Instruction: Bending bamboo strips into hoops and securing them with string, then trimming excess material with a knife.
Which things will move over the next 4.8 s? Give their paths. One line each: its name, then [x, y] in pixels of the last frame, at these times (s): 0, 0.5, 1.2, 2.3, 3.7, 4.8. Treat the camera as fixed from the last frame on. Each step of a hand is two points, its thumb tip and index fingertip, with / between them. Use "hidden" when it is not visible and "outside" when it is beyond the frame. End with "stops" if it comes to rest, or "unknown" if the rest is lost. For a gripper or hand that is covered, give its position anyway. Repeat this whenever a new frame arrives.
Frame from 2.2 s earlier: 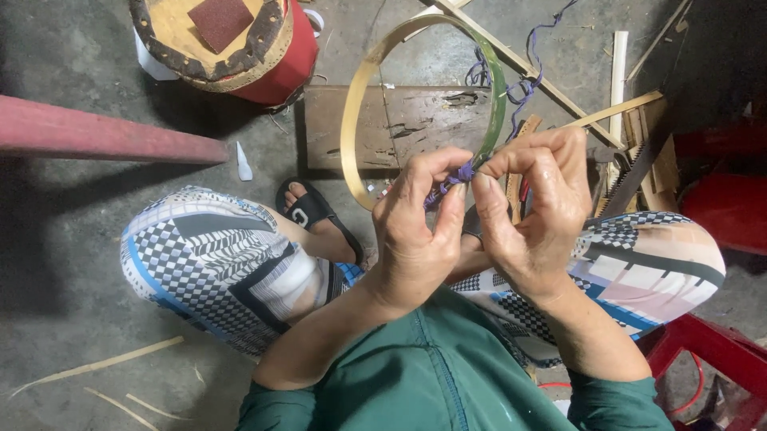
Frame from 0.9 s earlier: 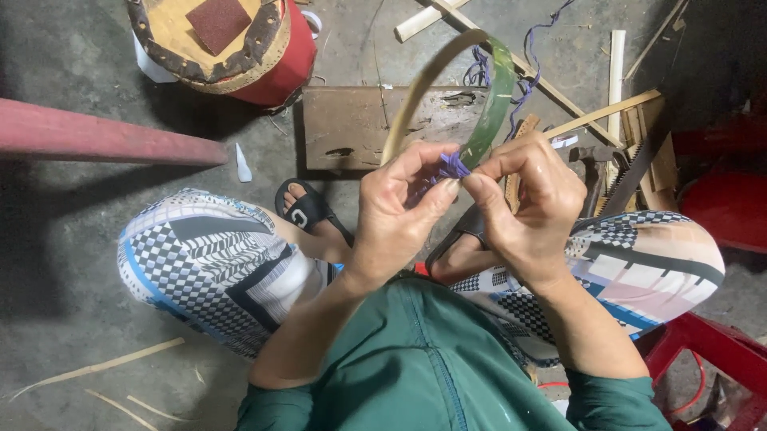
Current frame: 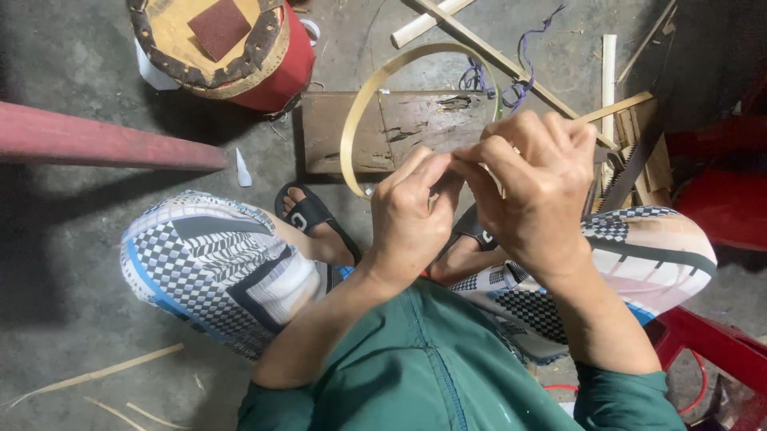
bamboo hoop tied with purple string: [419, 122] [451, 125] [472, 125] [480, 153] [429, 143] [428, 142]
left hand: [442, 177]/[453, 168] [464, 167]/[475, 145] [467, 181]/[472, 146] [433, 147]/[432, 138] [392, 121]/[401, 142] [400, 131]/[412, 149]
right hand: [448, 151]/[474, 155] [646, 65]/[622, 88] [511, 138]/[501, 84] [601, 80]/[552, 55] [441, 98]/[435, 102] [410, 124]/[415, 118]

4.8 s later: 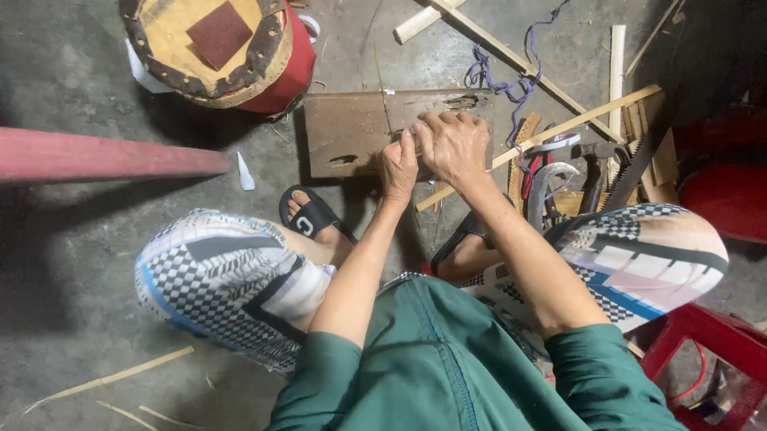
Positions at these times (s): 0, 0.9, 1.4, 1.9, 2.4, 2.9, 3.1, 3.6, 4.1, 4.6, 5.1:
bamboo hoop tied with purple string: [434, 144] [443, 143] [451, 143] [446, 129] [449, 123] [427, 133] [443, 118] [443, 111] [425, 116] [441, 108] [445, 154]
left hand: [405, 133]/[417, 150] [419, 128]/[427, 150] [425, 128]/[431, 150] [390, 99]/[391, 133] [360, 116]/[405, 123] [354, 120]/[381, 142] [355, 120]/[389, 116] [381, 120]/[390, 117] [352, 120]/[372, 126] [382, 126]/[393, 117] [415, 147]/[416, 159]
right hand: [416, 126]/[420, 119] [430, 122]/[435, 110] [439, 123]/[442, 108] [554, 84]/[538, 61] [523, 107]/[494, 121] [505, 110]/[470, 102] [506, 99]/[480, 87] [516, 98]/[486, 79] [527, 97]/[481, 77] [525, 106]/[490, 70] [468, 111]/[467, 91]

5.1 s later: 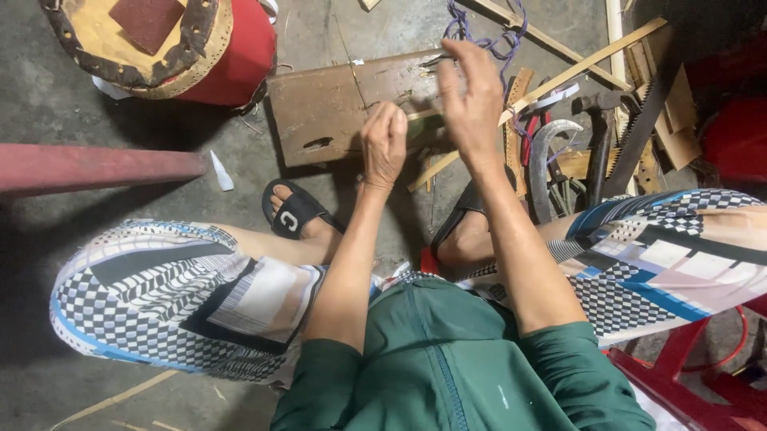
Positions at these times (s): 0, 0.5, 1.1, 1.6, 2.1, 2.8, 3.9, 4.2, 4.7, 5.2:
bamboo hoop tied with purple string: [425, 120] [435, 118] [434, 111] [372, 106] [369, 92] stops
long flat bamboo strip: [536, 95] [536, 95] [536, 95] [541, 100] [570, 82] [527, 99] [553, 98] [553, 97] [477, 129] [459, 188]
curved sickle knife with wooden handle: [539, 189] [539, 189] [539, 189] [539, 189] [539, 189] [539, 189] [539, 189] [570, 132] [611, 174] [761, 329]
left hand: [396, 117]/[401, 131] [415, 109]/[417, 125] [405, 111]/[408, 124] [310, 100]/[326, 111] [305, 105]/[301, 101] [509, 84]/[492, 6] [487, 58]/[498, 45] [460, 88]/[469, 88] [420, 141]/[432, 139] [402, 179]/[402, 204]
right hand: [448, 65]/[446, 44] [440, 64]/[436, 45] [430, 63]/[429, 48] [477, 148]/[483, 151] [499, 141]/[498, 136] [530, 152]/[501, 170] outside [560, 230]/[562, 217] [567, 218]/[560, 219] [716, 306]/[682, 315]

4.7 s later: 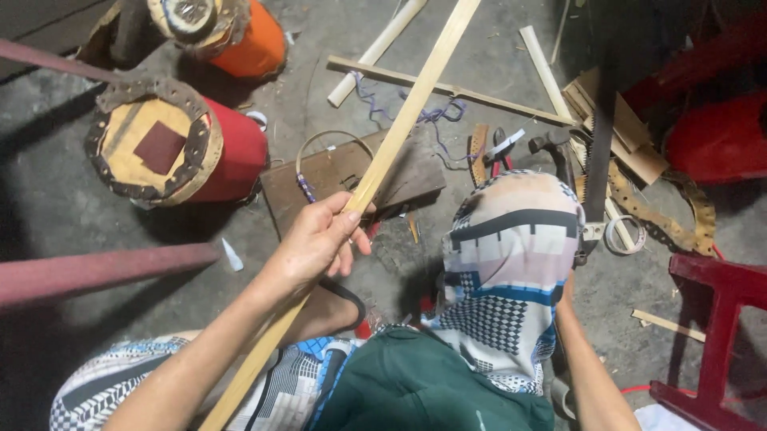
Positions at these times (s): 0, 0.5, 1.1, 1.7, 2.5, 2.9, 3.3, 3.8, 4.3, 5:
long flat bamboo strip: [356, 204] [329, 240] [324, 242] [276, 306] [254, 308] [279, 324] [274, 295] [298, 316] [289, 329] [267, 296]
curved sickle knife with wooden handle: [542, 208] [612, 326] [387, 306] [407, 297] [529, 272] [439, 278] [419, 299] [401, 335] [417, 317] [438, 272]
left hand: [357, 212]/[373, 207] [331, 249]/[336, 269] [310, 276]/[318, 298] [288, 310]/[270, 347] [254, 323]/[261, 346] [286, 334]/[284, 358] [290, 297]/[288, 326] [296, 330]/[303, 351] [289, 345]/[298, 364] [283, 288]/[286, 298]
right hand: [556, 252]/[550, 253] [626, 319]/[616, 333] [405, 334]/[423, 340] [425, 322]/[434, 330] [520, 272]/[525, 285] [453, 305]/[462, 314] [439, 320]/[429, 318] [408, 349]/[431, 355] [433, 322]/[440, 330] [448, 300]/[446, 304]

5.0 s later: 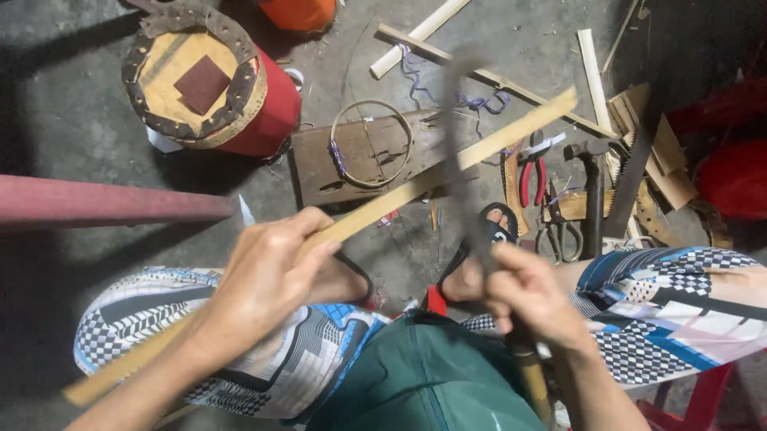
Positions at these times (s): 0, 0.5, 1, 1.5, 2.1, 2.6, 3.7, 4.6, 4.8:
long flat bamboo strip: [326, 239] [369, 250] [312, 263] [292, 259] [303, 267] [298, 278] [336, 282] [384, 284] [333, 257]
curved sickle knife with wooden handle: [484, 249] [432, 310] [476, 241] [546, 229] [465, 233] [478, 232] [490, 230] stops
left hand: [335, 237]/[334, 248] [351, 268]/[354, 295] [332, 263]/[343, 272] [299, 260]/[315, 253] [311, 265]/[321, 255] [298, 286]/[311, 276] [257, 303]/[283, 291] [322, 306]/[331, 292] [278, 293]/[291, 278]
right hand: [488, 279]/[485, 284] [440, 326]/[448, 334] [479, 266]/[484, 274] [537, 245]/[542, 258] [469, 273]/[452, 258] [468, 261]/[476, 268] [581, 235]/[636, 169] [560, 236]/[530, 265] [593, 262]/[622, 273]

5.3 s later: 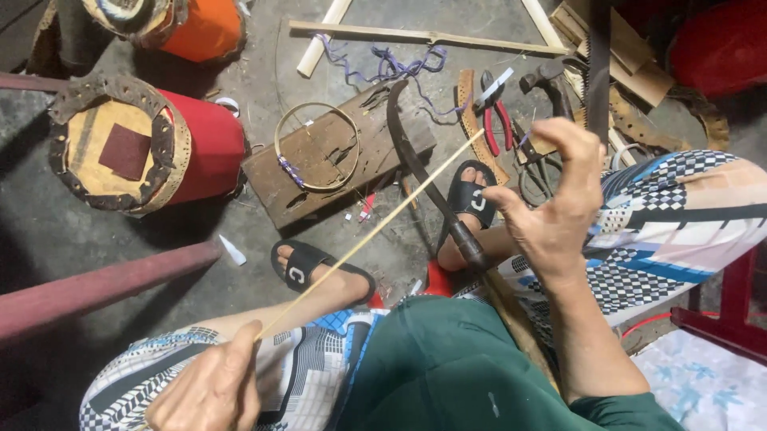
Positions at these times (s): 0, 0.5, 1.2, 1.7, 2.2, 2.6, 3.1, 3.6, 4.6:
long flat bamboo strip: [300, 298] [315, 304] [327, 295] [354, 199] [314, 147] [183, 210] [245, 196] [265, 261] [259, 313]
curved sickle knife with wooden handle: [463, 239] [463, 239] [463, 239] [463, 239] [463, 239] [463, 239] [434, 213] [391, 224] [386, 233]
left hand: [209, 362]/[255, 317] [238, 348]/[269, 317] [301, 327]/[299, 297] [253, 265]/[199, 248] [237, 175]/[150, 140] [180, 217]/[161, 232] [237, 211]/[248, 218] [252, 270]/[277, 260] [250, 326]/[271, 300]
right hand: [486, 190]/[538, 126] [478, 189]/[481, 204] [446, 222]/[444, 248] [424, 220]/[440, 175] [404, 230]/[396, 237] [409, 203]/[438, 145] [428, 199]/[420, 189] [390, 220]/[392, 239] [390, 233]/[411, 242]

